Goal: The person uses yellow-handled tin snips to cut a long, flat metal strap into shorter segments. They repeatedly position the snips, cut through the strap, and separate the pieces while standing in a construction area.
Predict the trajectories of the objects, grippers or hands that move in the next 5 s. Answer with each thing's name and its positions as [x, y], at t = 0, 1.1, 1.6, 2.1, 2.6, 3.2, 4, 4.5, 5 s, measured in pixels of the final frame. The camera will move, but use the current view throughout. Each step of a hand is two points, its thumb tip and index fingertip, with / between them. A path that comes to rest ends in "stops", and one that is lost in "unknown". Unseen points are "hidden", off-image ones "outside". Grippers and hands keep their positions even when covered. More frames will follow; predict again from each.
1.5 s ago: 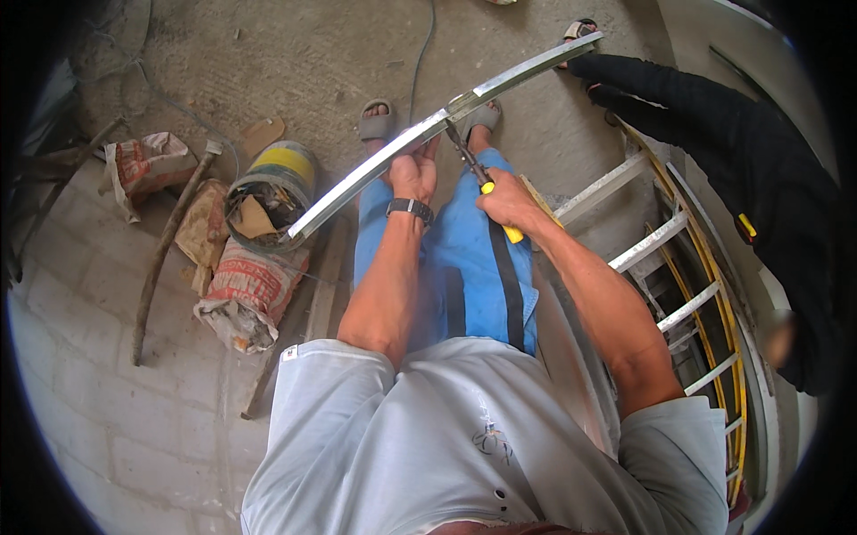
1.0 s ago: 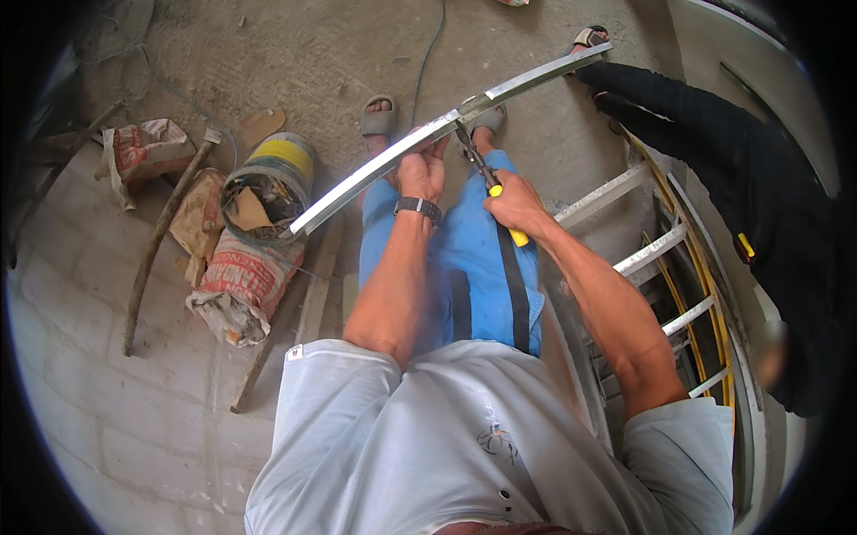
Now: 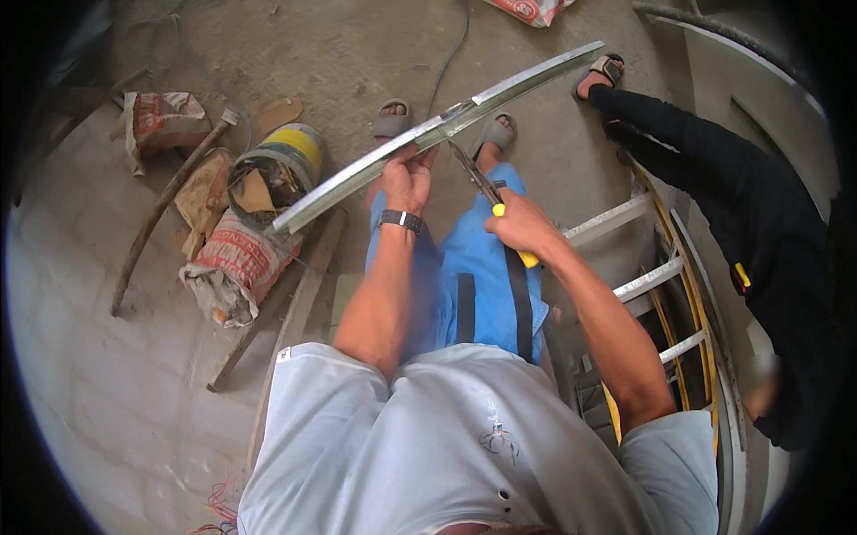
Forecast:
long silver metal channel: [437, 128] [427, 121] [432, 124] [404, 117] [400, 182] [395, 173] [419, 191] [410, 186] [406, 163]
yellow-handled tin snips: [491, 197] [503, 212] [501, 209] [549, 230] [523, 187] [500, 186] [492, 203] [497, 234] [456, 275]
left hand: [411, 146]/[404, 121] [376, 136]/[382, 121] [378, 134]/[381, 122] [358, 128]/[364, 114] [373, 165]/[383, 165] [383, 167]/[385, 165] [404, 180]/[407, 176] [401, 183]/[402, 177] [395, 160]/[394, 148]
right hand: [493, 222]/[505, 206] [490, 238]/[506, 217] [485, 230]/[495, 228] [537, 257]/[560, 196] [517, 196]/[513, 203] [486, 202]/[492, 189] [477, 218]/[495, 183] [483, 251]/[477, 233] [445, 286]/[438, 284]

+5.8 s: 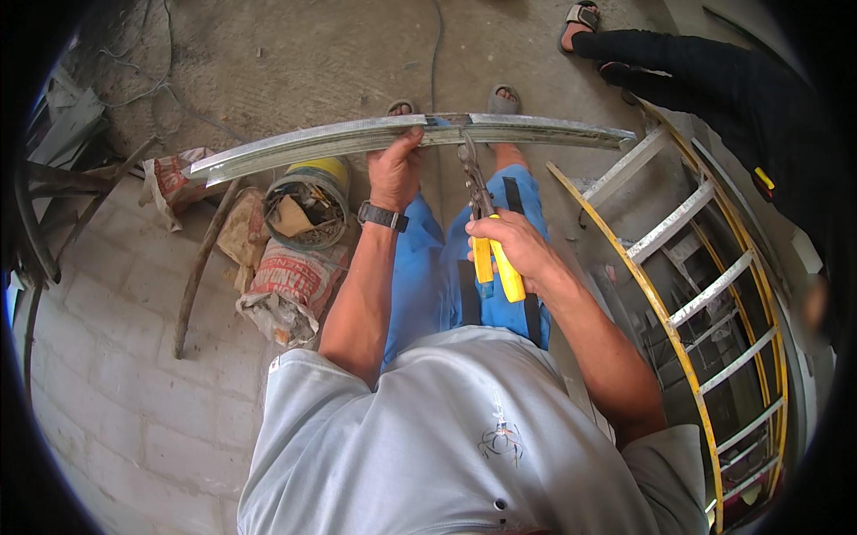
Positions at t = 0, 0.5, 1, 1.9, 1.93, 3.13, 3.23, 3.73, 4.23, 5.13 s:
long silver metal channel: [423, 130] [424, 128] [433, 120] [454, 122] [454, 121] [462, 129] [463, 128] [474, 128] [470, 138] [569, 35]
yellow-handled tin snips: [485, 214] [489, 210] [499, 190] [510, 179] [510, 178] [514, 180] [515, 181] [525, 181] [530, 176] [609, 129]
left hand: [413, 131]/[408, 114] [416, 129]/[405, 107] [431, 121]/[417, 112] [451, 125]/[443, 117] [452, 124]/[443, 117] [461, 132]/[452, 123] [461, 132]/[452, 124] [473, 130]/[463, 124] [471, 143]/[461, 138] [454, 76]/outside
right hand: [469, 225]/[472, 232] [475, 224]/[477, 229] [490, 207]/[495, 212] [502, 192]/[509, 194] [502, 193]/[509, 193] [510, 195]/[516, 189] [510, 196]/[517, 190] [518, 196]/[521, 188] [531, 193]/[536, 186] [603, 142]/[626, 118]

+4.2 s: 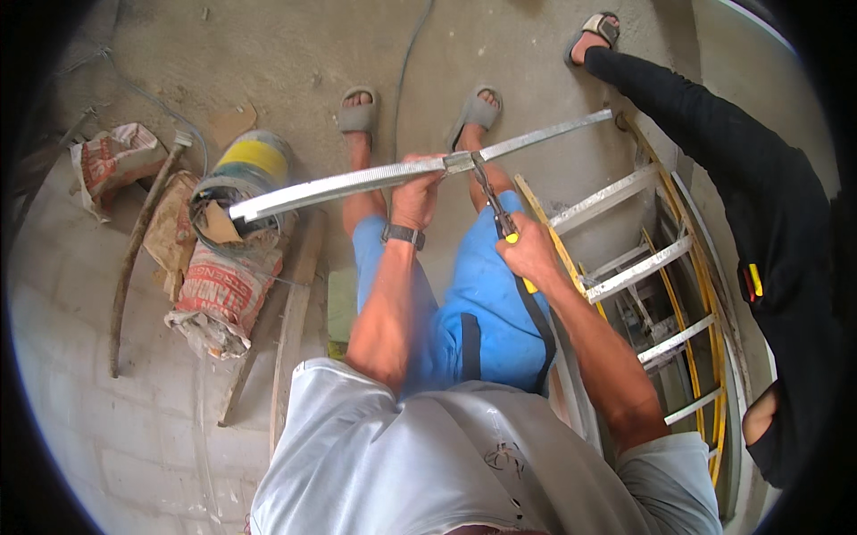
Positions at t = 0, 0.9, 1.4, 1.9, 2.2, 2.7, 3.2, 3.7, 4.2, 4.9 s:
long silver metal channel: [439, 165] [750, 296] [342, 167] hidden hidden [194, 394] [151, 410] [145, 455] hidden hidden
yellow-handled tin snips: [503, 222] [659, 304] [618, 249] [693, 231] hidden [529, 363] [534, 404] [577, 459] [552, 532] outside
right hand: [502, 243]/[509, 234] [640, 308]/[687, 300] [604, 243]/[667, 201] [658, 261]/[710, 212] unknown

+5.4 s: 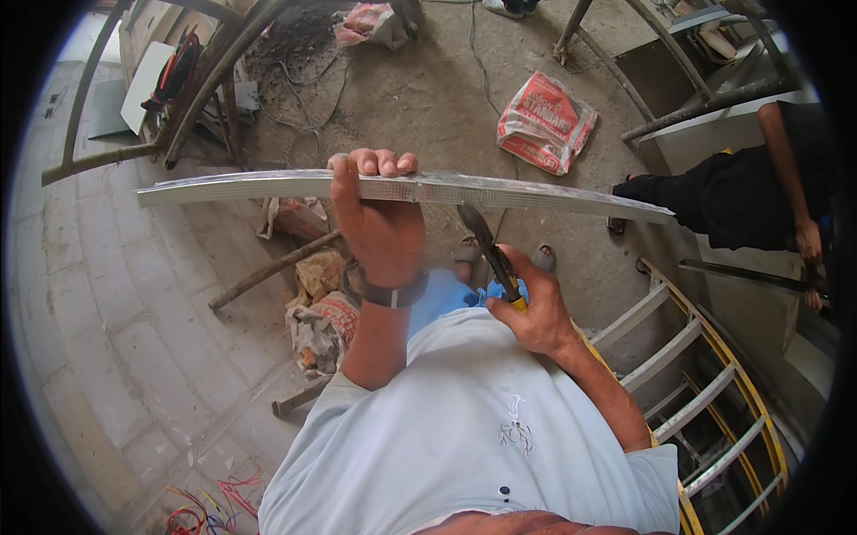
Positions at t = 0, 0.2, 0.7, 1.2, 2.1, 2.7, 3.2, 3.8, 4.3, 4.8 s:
long silver metal channel: [418, 187] [415, 190] [405, 193] [417, 180] [438, 179] [440, 174] [445, 175] [448, 174] [412, 151] [403, 164]
yellow-handled tin snips: [497, 262] [495, 268] [505, 303] [510, 288] [513, 280] [521, 269] [524, 269] [534, 266] [496, 252] [503, 278]
left hand: [329, 164]/[346, 168] [331, 170]/[340, 163] [327, 203]/[320, 163] [334, 163]/[346, 158] [333, 169]/[367, 168] [330, 168]/[369, 164] [357, 164]/[377, 167] [347, 179]/[378, 161] [322, 183]/[397, 123] [383, 127]/[401, 149]
right hand: [491, 301]/[496, 252] [491, 304]/[492, 257] [516, 347]/[501, 297] [514, 334]/[507, 280] [514, 322]/[501, 283] [517, 310]/[502, 281] [520, 308]/[508, 282] [522, 300]/[521, 279] [483, 297]/[482, 268] [504, 322]/[490, 288]

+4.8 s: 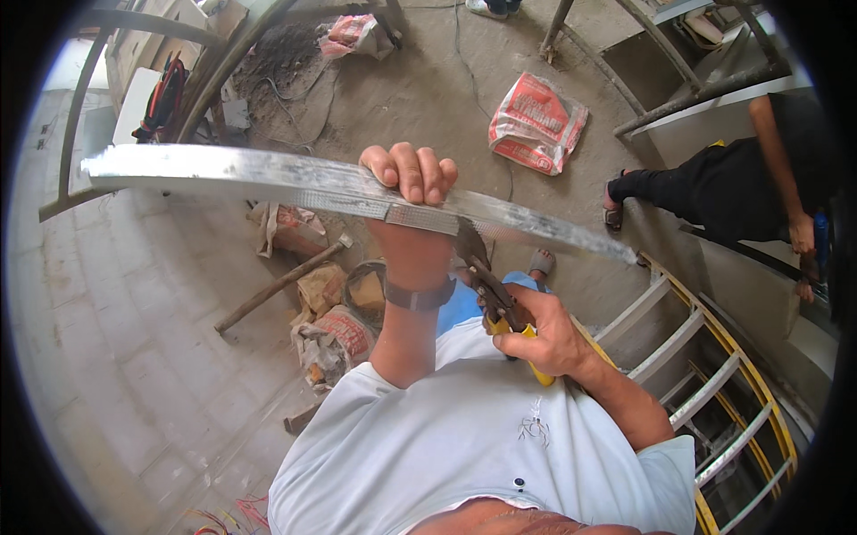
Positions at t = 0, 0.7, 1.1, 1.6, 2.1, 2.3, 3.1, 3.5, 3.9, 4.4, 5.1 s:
long silver metal channel: [392, 199] [388, 226] [401, 224] [406, 225] [414, 230] [413, 232] [400, 248] [399, 240] [390, 210] [376, 210] [377, 235]
yellow-handled tin snips: [498, 297] [506, 317] [509, 311] [525, 311] [536, 317] [531, 319] [526, 326] [530, 310] [528, 284] [512, 280] [521, 299]
left hand: [370, 163]/[389, 184] [372, 190]/[382, 206] [377, 185]/[394, 208] [384, 192]/[405, 219] [387, 201]/[412, 227] [389, 205]/[414, 231] [398, 228]/[408, 247] [399, 223]/[409, 234] [330, 234]/[368, 146] [328, 181]/[360, 169] [325, 211]/[366, 189]
right hand: [501, 340]/[487, 307] [516, 359]/[502, 325] [515, 352]/[503, 326] [532, 347]/[521, 327] [543, 349]/[535, 327] [538, 351]/[527, 327] [542, 353]/[533, 337] [550, 332]/[544, 316] [543, 306]/[538, 287] [531, 305]/[518, 274] [539, 330]/[526, 320]

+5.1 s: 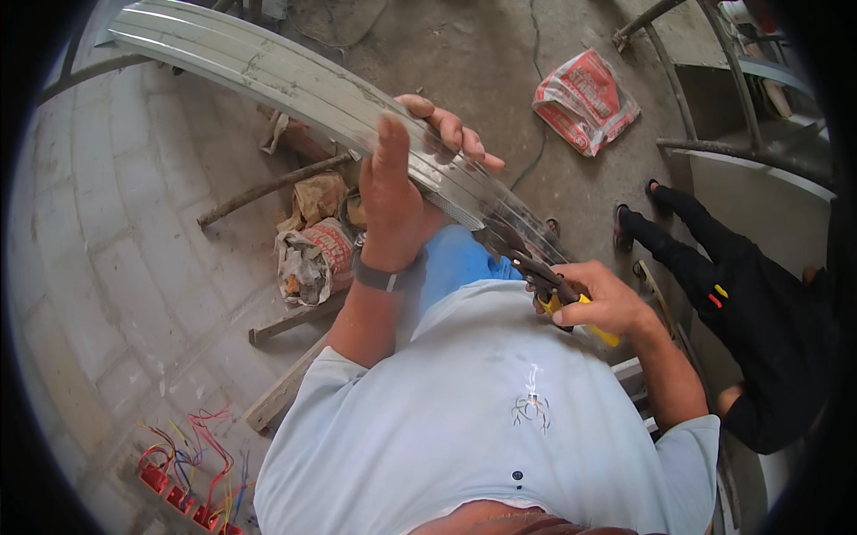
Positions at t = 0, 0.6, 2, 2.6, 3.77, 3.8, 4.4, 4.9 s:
long silver metal channel: [428, 166] [438, 155] [514, 194] [500, 215] [480, 160] [480, 160] [458, 169] [464, 176]
yellow-handled tin snips: [546, 278] [554, 267] [586, 253] [577, 273] [615, 294] [596, 301] [569, 290] [559, 295]
left hand: [372, 119]/[430, 107] [412, 125]/[461, 119] [497, 197]/[518, 200] [494, 214]/[502, 214] [402, 83]/[442, 80] [401, 81]/[442, 80] [370, 97]/[413, 95] [391, 101]/[422, 102]
right hand: [556, 318]/[543, 302] [564, 299]/[562, 254] [580, 291]/[563, 257] [567, 320]/[557, 268] [600, 348]/[592, 284] [587, 350]/[580, 289] [574, 344]/[550, 306] [562, 336]/[546, 304]

